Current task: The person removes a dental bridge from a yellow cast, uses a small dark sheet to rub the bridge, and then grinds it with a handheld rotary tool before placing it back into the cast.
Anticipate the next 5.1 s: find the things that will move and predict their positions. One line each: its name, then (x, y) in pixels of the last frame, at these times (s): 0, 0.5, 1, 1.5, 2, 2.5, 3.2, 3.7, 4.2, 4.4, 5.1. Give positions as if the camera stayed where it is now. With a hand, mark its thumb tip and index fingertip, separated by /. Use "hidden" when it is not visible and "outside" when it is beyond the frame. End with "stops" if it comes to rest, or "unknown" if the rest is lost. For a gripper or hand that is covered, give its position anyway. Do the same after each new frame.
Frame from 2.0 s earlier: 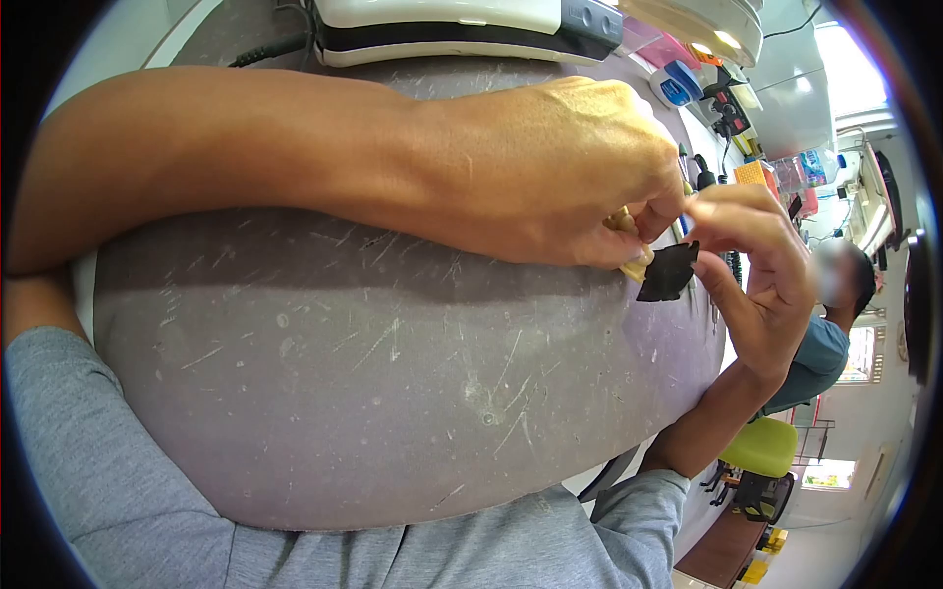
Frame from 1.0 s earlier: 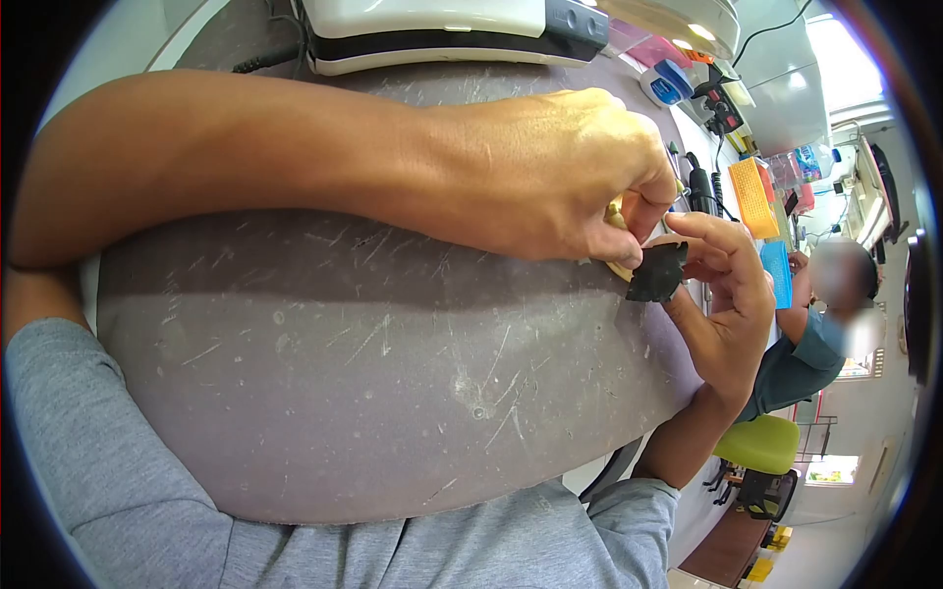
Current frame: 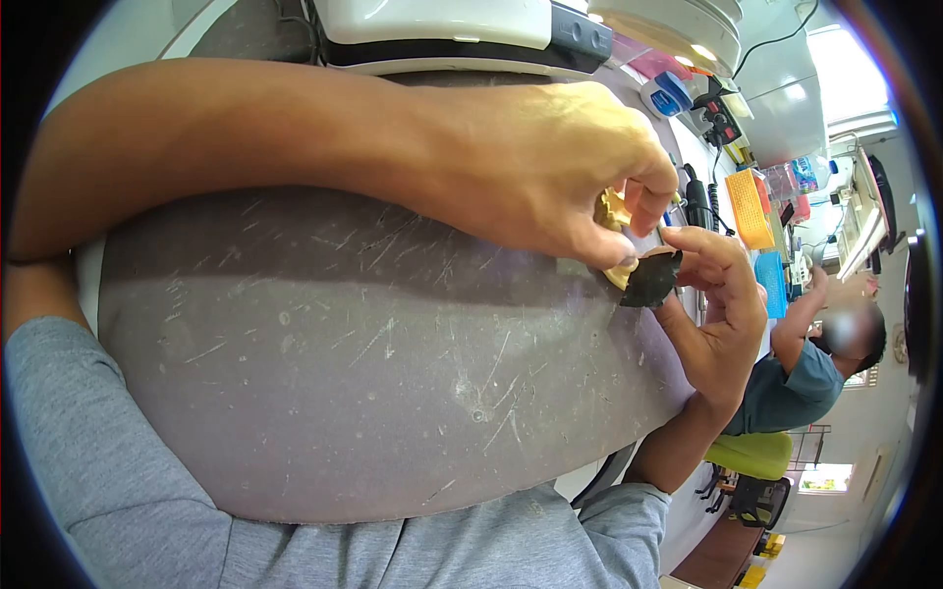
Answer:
yellow dental cast: (614, 236) (618, 231) (616, 256) (620, 263) (606, 274) (601, 292) (617, 269) (630, 250) (613, 243) (622, 216) (637, 210)
small dark sheet: (651, 278) (652, 271) (648, 274) (653, 272) (647, 282) (645, 291) (661, 272) (651, 256) (641, 240) stops
left hand: (618, 239)/(619, 209) (624, 242)/(630, 215) (624, 257)/(621, 238) (617, 253)/(625, 226) (607, 267)/(614, 240) (598, 271)/(604, 249) (612, 260)/(614, 239) (615, 257)/(640, 231) (581, 213)/(607, 191) (586, 196)/(609, 175) (606, 206)/(643, 167)
right hand: (643, 287)/(670, 230) (646, 278)/(670, 220) (658, 264)/(656, 244) (663, 263)/(662, 250) (658, 273)/(656, 265) (652, 284)/(652, 276) (665, 262)/(664, 253) (693, 236)/(675, 206) (663, 230)/(667, 199) (678, 189)/(680, 174) (652, 223)/(653, 204)

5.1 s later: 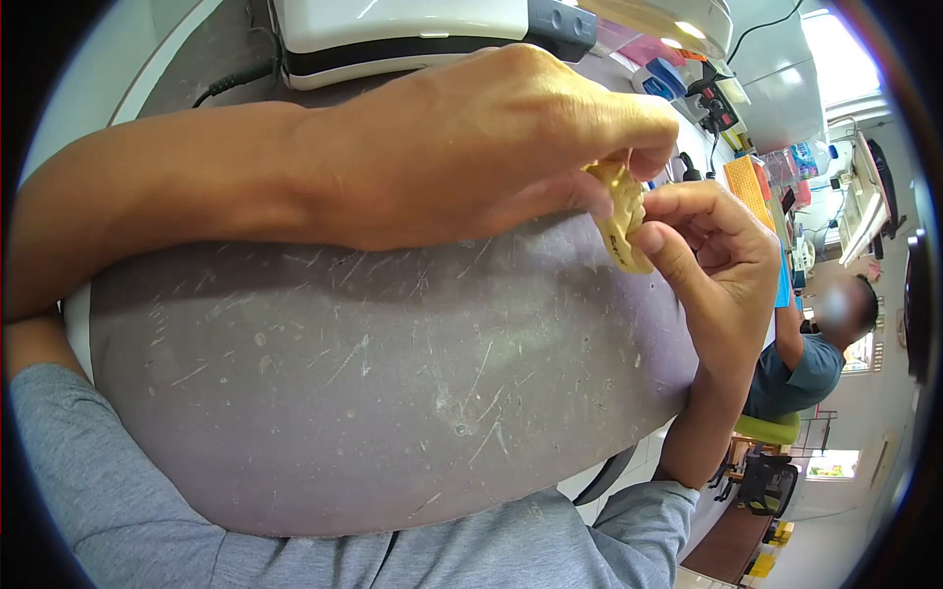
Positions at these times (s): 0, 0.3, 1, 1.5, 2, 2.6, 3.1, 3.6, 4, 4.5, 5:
yellow dental cast: (620, 215) (612, 235) (609, 237) (607, 238) (603, 248) (596, 183) (598, 150) (600, 115) stops
ivory dental bridge: (638, 215) (630, 232) (625, 244) (623, 245) (635, 246) (704, 216) (676, 236) (670, 243) (662, 251) (655, 247) (669, 230)
black handheld rotary tool: (691, 172) (691, 172) (691, 172) (691, 172) (691, 172) (691, 172) (691, 172) (691, 172) (699, 232) (742, 232) (792, 303)
left hand: (588, 210)/(629, 164) (584, 237)/(639, 189) (576, 240)/(630, 194) (570, 242)/(619, 196) (567, 253)/(610, 200) (554, 162)/(597, 123) (649, 231)/(647, 185) (678, 269)/(671, 238) (674, 261)/(680, 249) (671, 252)/(676, 243) (682, 255)/(672, 229)
right hand: (641, 225)/(643, 203) (624, 241)/(626, 225) (608, 272)/(618, 234) (627, 266)/(628, 236) (630, 267)/(633, 241) (736, 223)/(692, 190) (685, 261)/(704, 233) (787, 274)/(775, 240) (702, 255)/(716, 287) (739, 250)/(725, 283) (780, 253)/(763, 208)

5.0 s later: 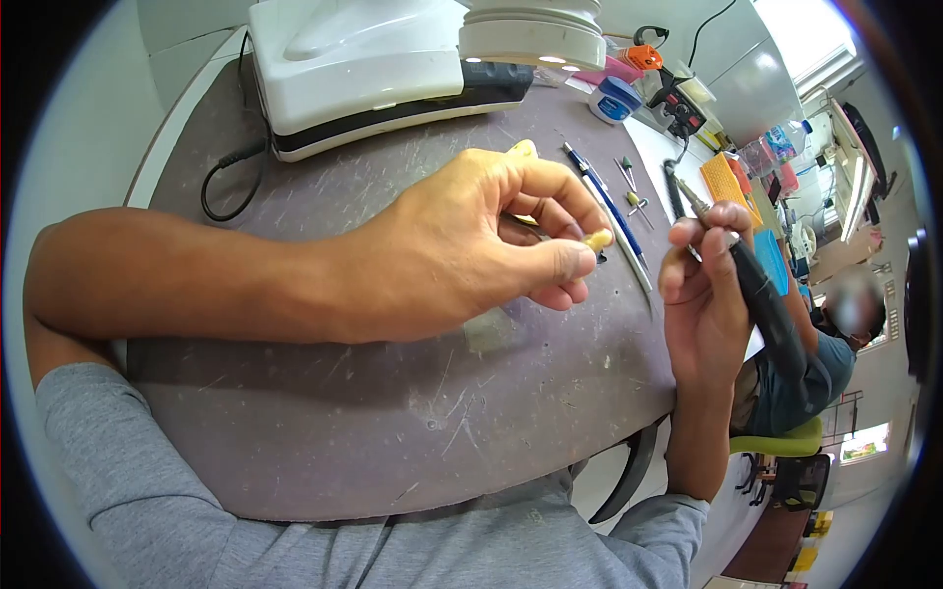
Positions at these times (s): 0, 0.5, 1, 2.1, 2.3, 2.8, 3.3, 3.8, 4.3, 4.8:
ivory dental bridge: (595, 241) (586, 290) (585, 291) (585, 296) (585, 294) (598, 284) (572, 279) (553, 315) stops
black handheld rotary tool: (756, 287) (694, 342) (691, 352) (688, 357) (689, 355) (680, 361) (740, 384) (705, 410) (701, 406) (690, 402)
left hand: (606, 262)/(603, 240) (586, 316)/(591, 265) (561, 313)/(590, 268) unknown
right hand: (732, 239)/(710, 199) (598, 312)/(645, 252) (596, 313)/(649, 257) (588, 318)/(649, 259) (587, 316)/(647, 261) (576, 323)/(636, 263) (679, 350)/(666, 295) (599, 370)/(624, 341) (594, 368)/(620, 339) (587, 362)/(607, 334)

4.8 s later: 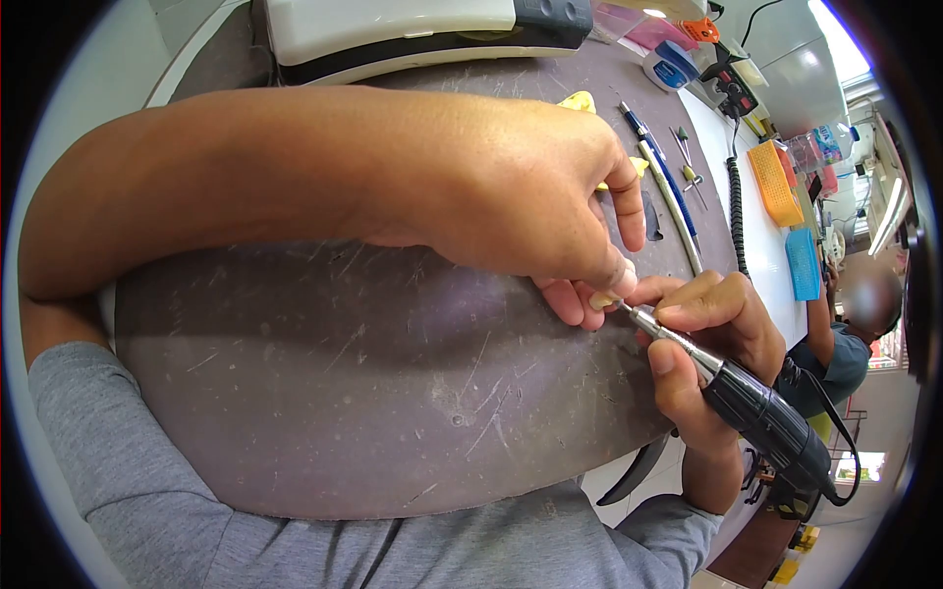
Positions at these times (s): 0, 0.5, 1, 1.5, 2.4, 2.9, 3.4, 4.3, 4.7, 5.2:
black handheld rotary tool: (746, 403) (742, 405) (741, 407) (743, 408) (739, 411) (737, 413) (773, 401) (753, 408) stops
left hand: (618, 280)/(608, 260) (611, 282)/(605, 253) (618, 271)/(613, 248) (609, 282)/(605, 256) (611, 269)/(610, 246) (610, 272)/(611, 247) (629, 302)/(617, 301) (617, 296)/(602, 300) (619, 297)/(601, 303) (608, 299)/(600, 303)
right hand: (651, 346)/(669, 315) (650, 352)/(668, 318) (650, 351)/(669, 319) (650, 351)/(670, 317) (643, 354)/(666, 322) (649, 355)/(673, 320) (704, 337)/(721, 305) (672, 342)/(689, 314) (683, 348)/(696, 316) (684, 338)/(694, 310)

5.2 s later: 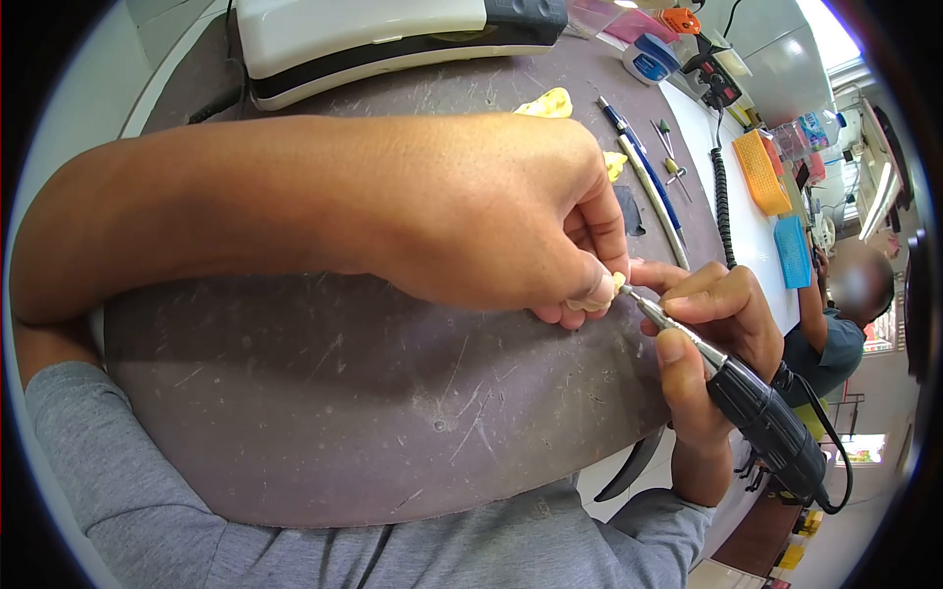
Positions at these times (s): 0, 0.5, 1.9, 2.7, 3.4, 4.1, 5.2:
black handheld rotary tool: (747, 402) (742, 402) (738, 406) stops
right hand: (667, 335)/(678, 306) (656, 340)/(671, 311) (654, 343)/(674, 317) (650, 343)/(668, 319) (656, 343)/(675, 311) (649, 348)/(667, 318) (649, 351)/(669, 318)

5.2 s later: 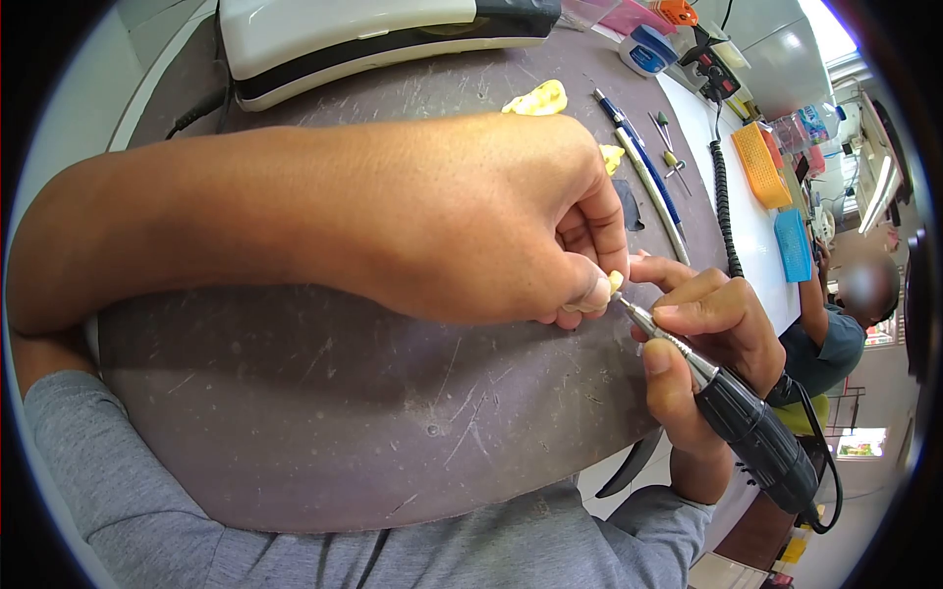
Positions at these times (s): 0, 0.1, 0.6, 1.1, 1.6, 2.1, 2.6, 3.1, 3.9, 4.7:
ivory dental bridge: (609, 289) (609, 288) (612, 292) (612, 292) (616, 273) (617, 277) (636, 267) (627, 284) (646, 342) (651, 343)
black handheld rotary tool: (735, 412) (733, 414) (737, 420) (730, 430) (754, 381) (734, 380) (753, 363) (742, 368) (711, 509) (686, 504)
left hand: (587, 300)/(574, 305) (588, 299)/(580, 301) (597, 320)/(591, 307) (600, 323)/(593, 309) (636, 266)/(625, 242) (628, 248)/(622, 240) (620, 298)/(637, 259) (624, 296)/(618, 259) (626, 374)/(644, 337) (630, 367)/(644, 337)
right hand: (647, 352)/(668, 318) (646, 352)/(666, 318) (649, 349)/(670, 321) (638, 364)/(662, 324) (667, 298)/(691, 245) (629, 302)/(670, 264) (660, 258)/(668, 249) (652, 284)/(665, 259) (678, 426)/(729, 402) (643, 406)/(710, 393)

